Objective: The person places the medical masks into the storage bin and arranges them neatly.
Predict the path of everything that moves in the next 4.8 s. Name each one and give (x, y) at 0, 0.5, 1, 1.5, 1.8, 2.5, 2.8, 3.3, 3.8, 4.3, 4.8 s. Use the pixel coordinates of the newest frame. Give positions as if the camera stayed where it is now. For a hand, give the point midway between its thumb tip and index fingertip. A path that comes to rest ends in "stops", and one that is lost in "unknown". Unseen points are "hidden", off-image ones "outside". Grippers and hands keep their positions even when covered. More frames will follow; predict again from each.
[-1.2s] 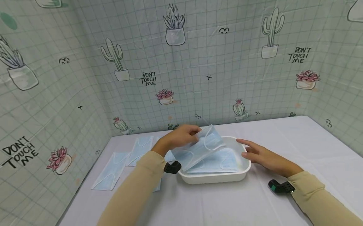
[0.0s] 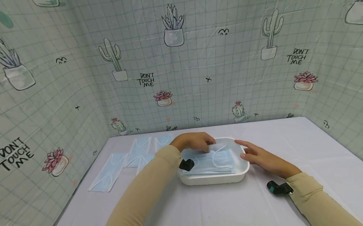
left hand: (212, 151) (216, 150) (209, 149) (214, 145) (214, 144) (207, 144) (198, 142) (177, 141) (158, 145) (136, 151) (119, 155)

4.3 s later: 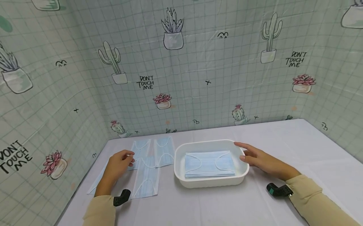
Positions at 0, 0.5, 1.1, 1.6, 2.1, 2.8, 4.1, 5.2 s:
light blue medical mask: (98, 181) (98, 181) (98, 181) (109, 176) (107, 175) (104, 173) (112, 164) (133, 159)
left hand: (135, 154) (117, 158) (101, 163) (106, 169) (103, 171) (98, 167) (107, 157) (132, 154)

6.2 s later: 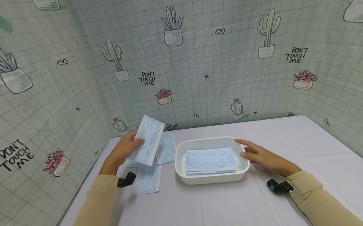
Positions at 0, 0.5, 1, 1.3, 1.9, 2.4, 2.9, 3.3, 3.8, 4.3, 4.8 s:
light blue medical mask: (147, 140) (159, 140) (170, 140) (178, 142) (192, 143) (199, 147) (206, 154) (209, 156) stops
left hand: (145, 135) (158, 134) (170, 135) (177, 137) (190, 138) (194, 142) (202, 148) (206, 151) (208, 151) (209, 148) (209, 144)

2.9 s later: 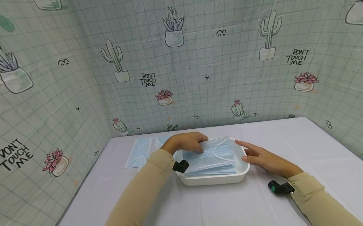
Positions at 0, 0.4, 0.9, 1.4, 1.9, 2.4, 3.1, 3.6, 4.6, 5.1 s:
left hand: (203, 149) (207, 153) (210, 152) (210, 149) (210, 145) (209, 145) (199, 140) (181, 142) (144, 153) (142, 159)

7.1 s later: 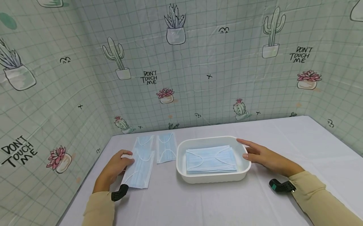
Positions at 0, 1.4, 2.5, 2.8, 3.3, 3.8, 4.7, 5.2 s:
light blue medical mask: (139, 169) (140, 161) (148, 152) (151, 150) (156, 150) (163, 147) (180, 143) (191, 145)
left hand: (136, 157) (140, 156) (149, 148) (152, 147) (158, 146) (164, 144) (182, 138) (193, 137)

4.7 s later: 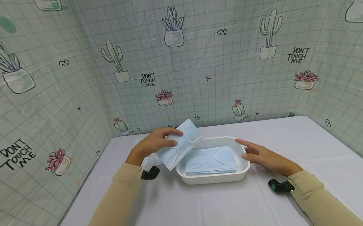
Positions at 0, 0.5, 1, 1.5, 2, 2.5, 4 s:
light blue medical mask: (179, 144) (190, 146) (197, 145) (204, 150) (209, 154) (211, 156) (211, 158)
left hand: (181, 139) (192, 138) (198, 134) (204, 140) (207, 148) (210, 151) (209, 143)

